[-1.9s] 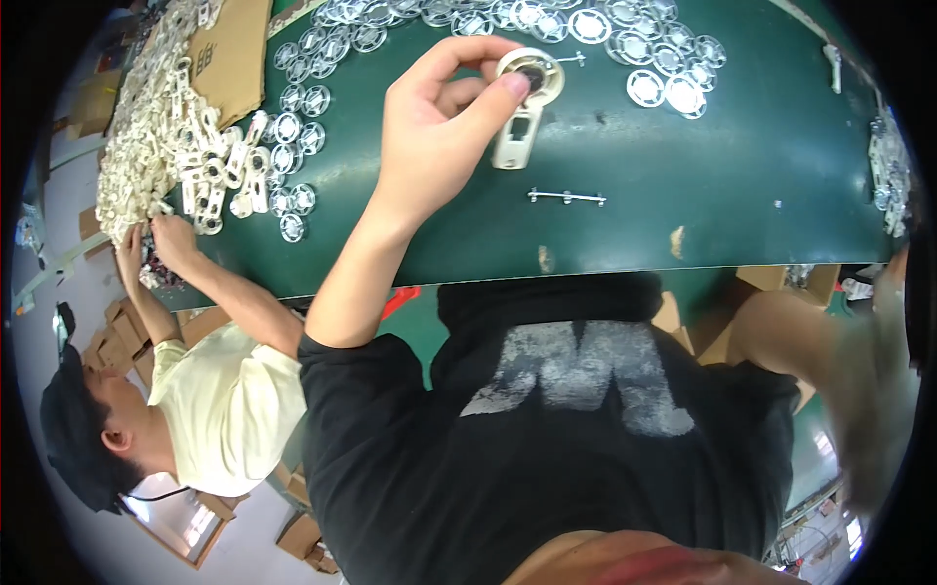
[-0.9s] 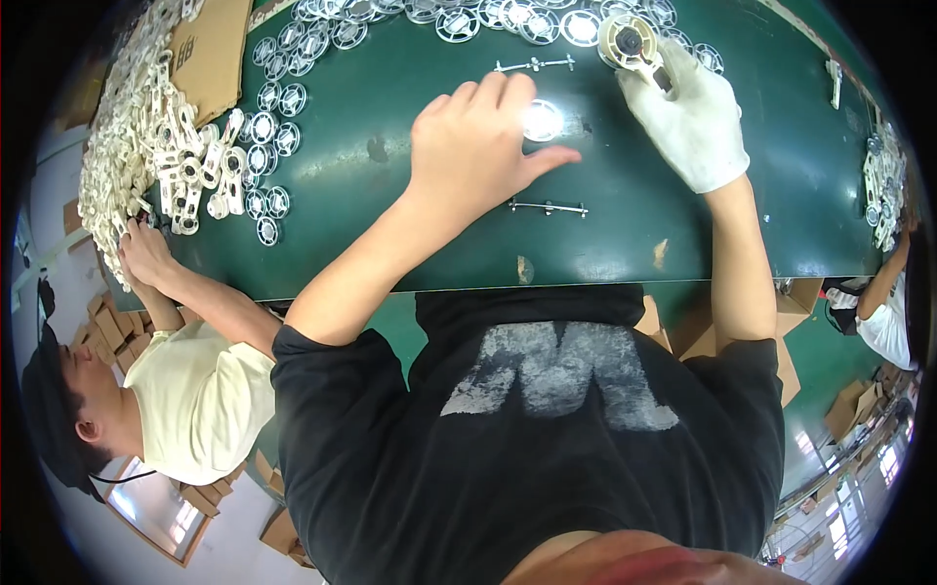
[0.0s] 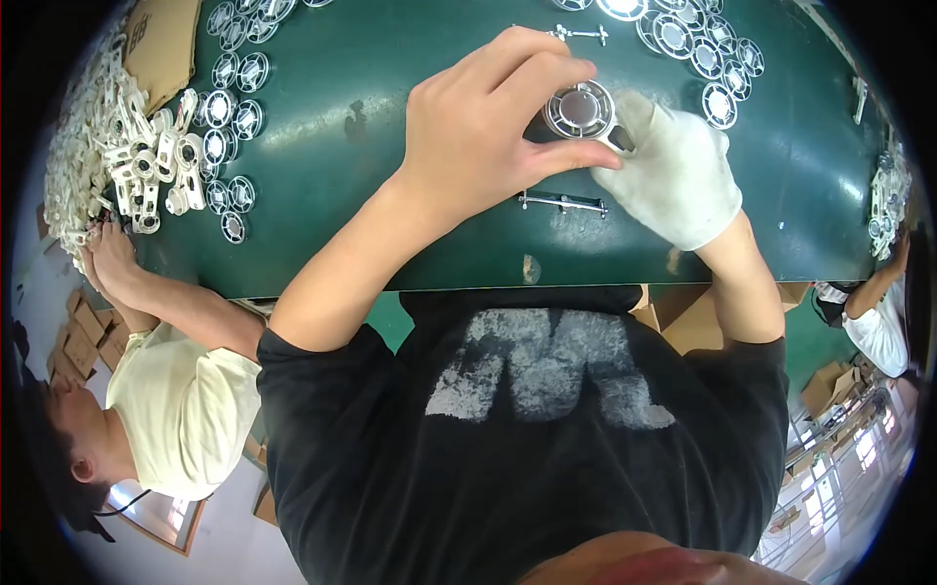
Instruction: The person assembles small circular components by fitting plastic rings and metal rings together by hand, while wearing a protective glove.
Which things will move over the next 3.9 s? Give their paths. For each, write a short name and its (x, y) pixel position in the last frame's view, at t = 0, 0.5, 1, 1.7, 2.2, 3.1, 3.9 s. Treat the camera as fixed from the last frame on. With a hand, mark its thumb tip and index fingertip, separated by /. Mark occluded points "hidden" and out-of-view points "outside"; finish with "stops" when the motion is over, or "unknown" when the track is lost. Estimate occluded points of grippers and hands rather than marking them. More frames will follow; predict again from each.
chrome spoked ring: (578, 110) (586, 139) (580, 136) hidden hidden hidden hidden
cream plastic fan housing: hidden hidden hidden hidden (174, 116) (579, 81) (585, 118)
chrome spoked ring: hidden hidden hidden hidden hidden (428, 34) (556, 100)
left hand: (596, 154)/(581, 72) (596, 158)/(614, 94) (605, 158)/(629, 117) (167, 95)/(169, 72) (172, 129)/(158, 123) (466, 51)/(442, 17) (537, 127)/(568, 61)
right hand: (578, 143)/(589, 101) (596, 159)/(577, 144) (559, 147)/(550, 112) (577, 113)/(571, 81) (577, 119)/(572, 83) (588, 99)/(589, 64) (572, 126)/(586, 101)

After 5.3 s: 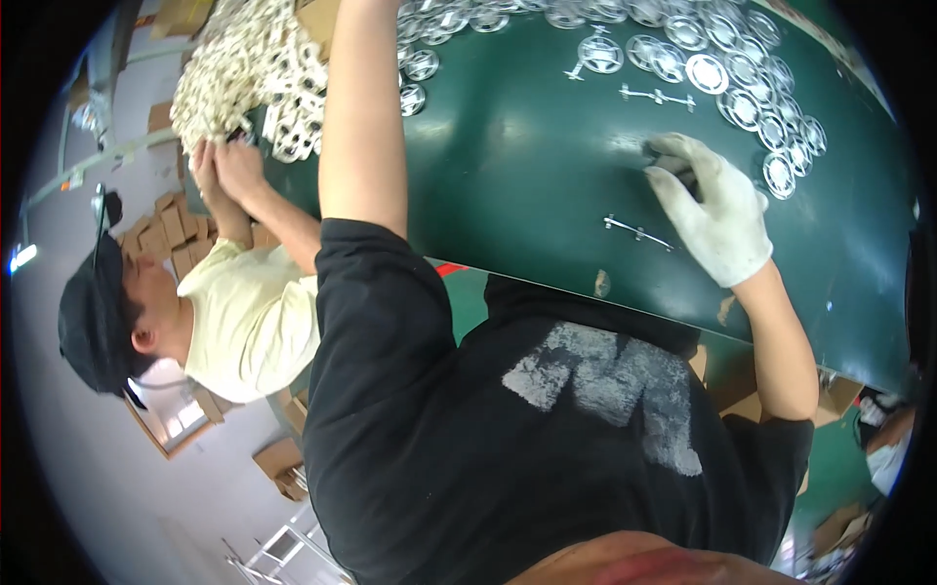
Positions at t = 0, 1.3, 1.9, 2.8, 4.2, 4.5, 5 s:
cream plastic fan housing: hidden (754, 111) (704, 125) (692, 177) hidden hidden hidden
chrome spoked ring: (600, 54) (600, 54) (614, 56) (668, 159) hidden hidden hidden
cream plastic fan housing: hidden hidden hidden hidden (353, 73) (347, 56) (690, 151)
left hand: outside (652, 135)/(679, 95) (623, 64)/(626, 24) (648, 175)/(687, 136) (347, 84)/(334, 67) (345, 72)/(333, 56) (692, 125)/(693, 123)
right hand: (656, 176)/(657, 146) (730, 129)/(700, 114) (706, 158)/(685, 170) (678, 191)/(673, 203) (676, 168)/(675, 147) (674, 165)/(672, 150) (713, 146)/(701, 99)

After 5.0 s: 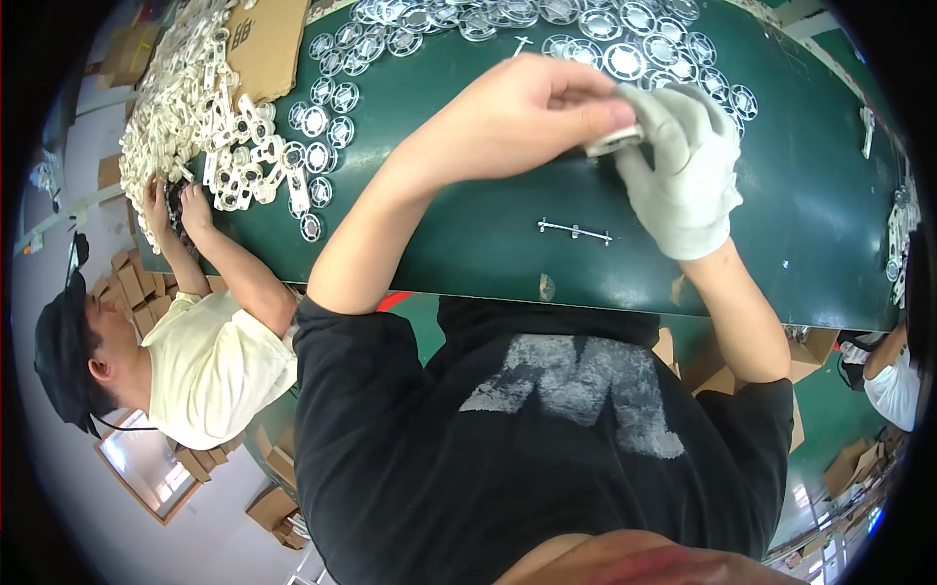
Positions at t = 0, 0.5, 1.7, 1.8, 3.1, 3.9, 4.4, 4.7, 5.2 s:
cream plastic fan housing: (613, 139) (641, 94) (619, 153) (619, 152) hidden hidden hidden hidden hidden
chrome spoked ring: hidden (581, 53) (593, 139) (594, 138) hidden hidden hidden hidden hidden
cream plastic fan housing: hidden hidden hidden hidden hidden (353, 101) (360, 98) (594, 179) (600, 134)
left hand: (612, 113)/(615, 111) (566, 51)/(579, 37) (587, 169)/(630, 111) (588, 169)/(631, 110) outside (430, 145)/(374, 113) (364, 113)/(345, 86) (555, 181)/(585, 140) (487, 95)/(502, 55)
right hand: (638, 131)/(617, 85) (649, 109)/(658, 83) (604, 159)/(607, 127) (605, 159)/(608, 129) (607, 159)/(603, 130) (611, 156)/(604, 135) (603, 164)/(599, 140) (580, 198)/(591, 142) (593, 152)/(613, 122)

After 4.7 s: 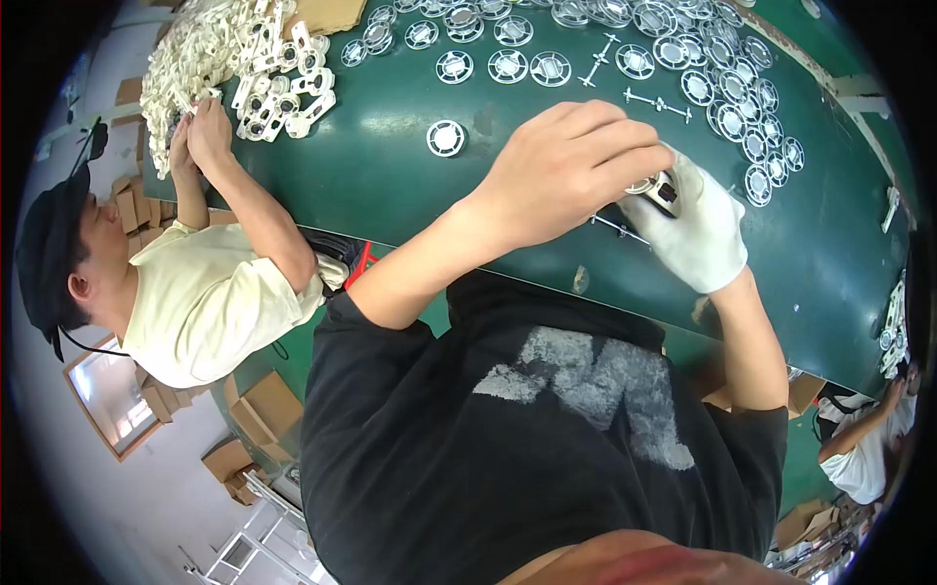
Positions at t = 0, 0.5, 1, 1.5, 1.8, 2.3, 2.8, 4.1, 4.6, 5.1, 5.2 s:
cream plastic fan housing: (651, 186) (662, 146) (672, 173) (677, 179) (671, 171) (658, 162) hidden hidden hidden hidden hidden
chrome spoked ring: (550, 69) (561, 58) (664, 150) (659, 168) (665, 181) (645, 131) hidden hidden hidden hidden hidden
cream plastic fan housing: hidden hidden hidden hidden hidden hidden (332, 11) (648, 174) (641, 168) (663, 175) (664, 175)
chrome spoked ring: (445, 139) (445, 139) (445, 139) (445, 139) (445, 139) (445, 139) (445, 139) (445, 139) (575, 148) (644, 156) (645, 156)
left hand: (614, 178)/(659, 147) (564, 80)/(591, 46) (639, 170)/(681, 127) (632, 178)/(681, 146) (648, 191)/(701, 167) (655, 131)/(660, 113) (354, 10)/(325, 8) (580, 156)/(573, 111) (561, 174)/(590, 120) (629, 177)/(670, 131) (631, 179)/(670, 133)
right hand: (630, 201)/(652, 151) (654, 161)/(673, 138) (657, 175)/(671, 154) (655, 186)/(656, 176) (640, 186)/(647, 182) (641, 184)/(658, 153) (653, 177)/(654, 156) (647, 193)/(655, 154) (658, 184)/(659, 159) (666, 185)/(663, 153) (666, 185)/(663, 153)

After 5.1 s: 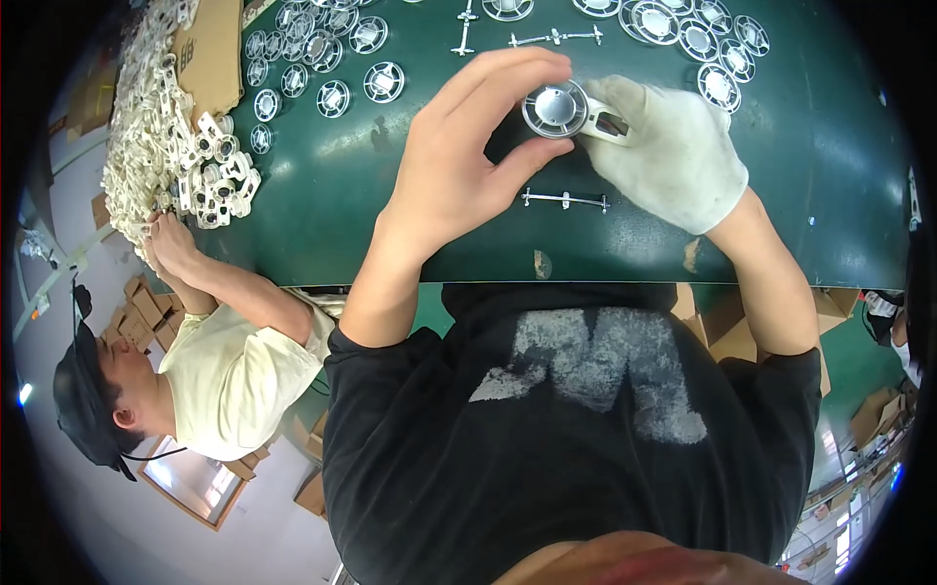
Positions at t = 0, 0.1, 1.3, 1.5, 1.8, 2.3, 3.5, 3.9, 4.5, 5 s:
cream plastic fan housing: hidden hidden hidden hidden (215, 124) (524, 107) (578, 95) (579, 96) (566, 119) (519, 53)
chrome spoked ring: (384, 82) (384, 82) (384, 82) (384, 82) (384, 82) (384, 82) (540, 95) (542, 94) (566, 139) (468, 41)
left hand: (549, 136)/(565, 67) (551, 138)/(568, 69) outside (210, 57)/(213, 65) (235, 128)/(214, 137) (485, 112)/(450, 46) (533, 123)/(543, 58) (546, 121)/(539, 54) (589, 152)/(588, 85) (472, 17)/(478, 4)
right hand: (600, 126)/(584, 89) (600, 126)/(584, 89) (568, 158)/(562, 108) (563, 158)/(556, 121) (569, 159)/(554, 122) (561, 134)/(551, 97) (594, 81)/(581, 99) (595, 88)/(576, 104) (557, 146)/(569, 122) (575, 125)/(578, 71)

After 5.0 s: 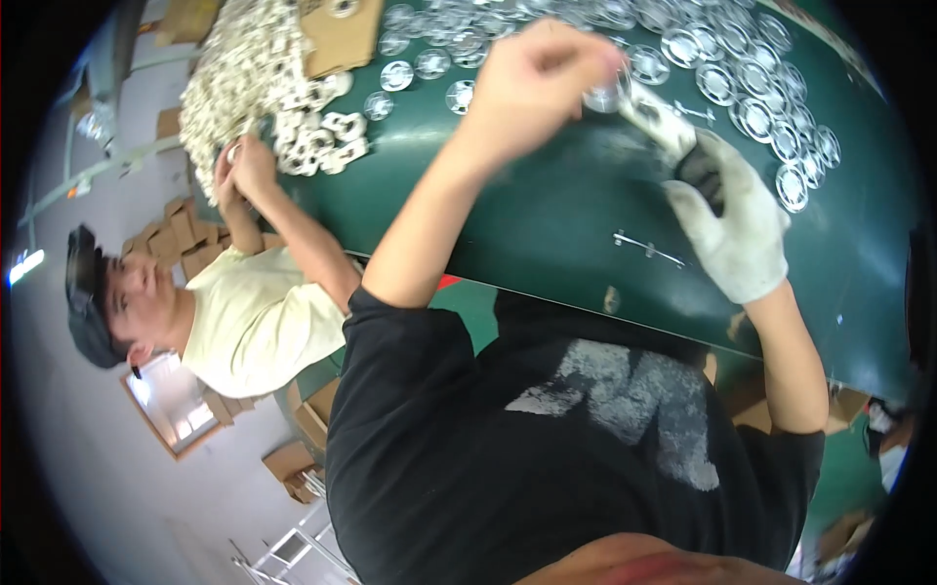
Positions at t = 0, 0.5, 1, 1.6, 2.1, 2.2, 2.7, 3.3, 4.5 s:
cream plastic fan housing: (344, 6) outside (647, 206) (648, 163) (658, 159) (666, 173) (669, 178) (673, 191) hidden
chrome spoked ring: (463, 97) (463, 97) (463, 97) (540, 125) (591, 152) (635, 164) (642, 160) (677, 208) hidden
left hand: (616, 67)/(620, 55) outside (615, 216)/(638, 157) (540, 122)/(538, 104) (603, 178)/(597, 117) (634, 193)/(638, 130) (650, 193)/(659, 124) (684, 260)/(705, 170) (351, 115)/(328, 112)
right hand: (674, 187)/(686, 141) (675, 172)/(675, 148) (672, 205)/(667, 153) (666, 190)/(679, 159) (673, 189)/(685, 151) (671, 192)/(684, 154) (667, 195)/(679, 161) (655, 214)/(653, 204) (674, 188)/(673, 168)

